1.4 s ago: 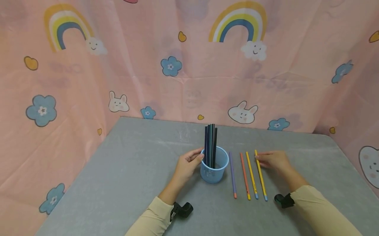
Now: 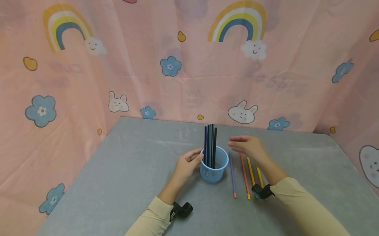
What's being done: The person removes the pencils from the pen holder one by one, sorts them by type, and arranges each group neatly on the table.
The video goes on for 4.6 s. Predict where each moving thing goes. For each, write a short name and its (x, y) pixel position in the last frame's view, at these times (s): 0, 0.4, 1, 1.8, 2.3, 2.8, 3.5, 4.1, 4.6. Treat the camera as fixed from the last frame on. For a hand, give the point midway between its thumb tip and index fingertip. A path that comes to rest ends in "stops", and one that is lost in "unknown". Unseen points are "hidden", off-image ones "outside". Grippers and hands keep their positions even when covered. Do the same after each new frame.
black pencil with gold ferrule: (215, 148) (215, 148) (215, 148) (226, 141) (237, 141) (258, 138) (269, 163) (270, 170) (270, 174)
right hand: (234, 140) (223, 136) (219, 136) (233, 128) (248, 125) (268, 123) (273, 143) (270, 151) (272, 155)

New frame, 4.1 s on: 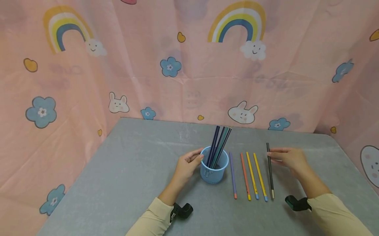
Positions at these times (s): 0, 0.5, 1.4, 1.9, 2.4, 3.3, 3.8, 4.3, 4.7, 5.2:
left hand: (209, 152) (209, 152) (209, 152) (209, 152) (209, 153) (209, 152) (208, 152) (210, 152) (210, 147) (218, 136)
right hand: (271, 151) (272, 155) (268, 160) (266, 154) (264, 156) (238, 149) (229, 155) stops

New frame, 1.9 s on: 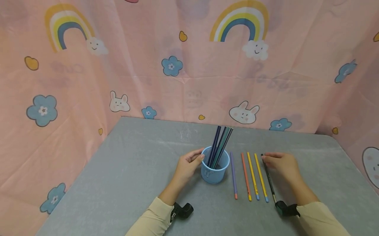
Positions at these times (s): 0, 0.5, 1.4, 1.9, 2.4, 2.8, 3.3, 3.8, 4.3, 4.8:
dark striped pencil with white eraser: (213, 147) (213, 147) (213, 147) (213, 147) (213, 147) (213, 147) (213, 147) (214, 147) (212, 138) (208, 132)
left hand: (210, 152) (210, 153) (210, 152) (209, 152) (211, 152) (211, 147) (219, 136) (222, 136) (219, 124) (216, 117)
right hand: (267, 155) (265, 156) (239, 149) (230, 155) stops

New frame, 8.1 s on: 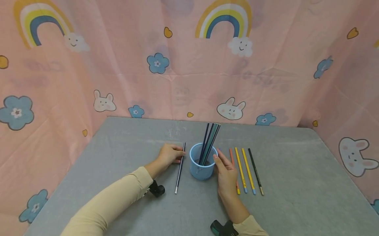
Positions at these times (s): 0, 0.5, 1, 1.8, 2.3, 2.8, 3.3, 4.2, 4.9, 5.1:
dark striped pencil with white eraser: (204, 144) (204, 144) (204, 144) (204, 144) (204, 144) (204, 144) (204, 144) (204, 145) (201, 135) (200, 130)
left hand: (191, 152) (190, 153) (190, 154) (189, 148) (192, 136) (200, 134) (211, 133) (213, 133) (210, 119) (208, 114)

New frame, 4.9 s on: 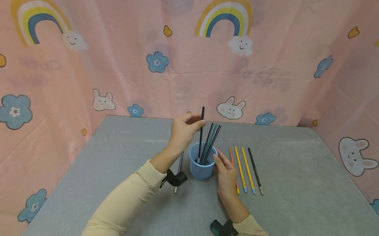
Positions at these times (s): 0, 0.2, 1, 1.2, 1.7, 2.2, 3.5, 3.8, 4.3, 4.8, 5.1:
dark striped pencil with white eraser: (201, 135) (199, 130) (184, 128) (181, 132) (179, 149) (177, 159) (174, 168) (174, 168) (175, 168) (175, 172) (175, 172)
left hand: (210, 118) (208, 113) (189, 108) (187, 112) (189, 128) (187, 141) (186, 152) (184, 152) (183, 151) (195, 132) (204, 132)

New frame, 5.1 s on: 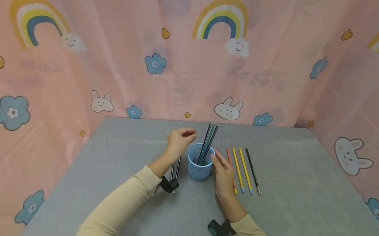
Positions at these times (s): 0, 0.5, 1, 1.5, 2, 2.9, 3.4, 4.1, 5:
dark blue striped pencil with white eraser: (204, 144) (204, 144) (204, 144) (205, 145) (204, 143) (184, 130) (177, 140) (171, 162) (167, 169)
left hand: (201, 132) (209, 135) (212, 134) (214, 135) (212, 130) (187, 112) (181, 121) (181, 144) (178, 152)

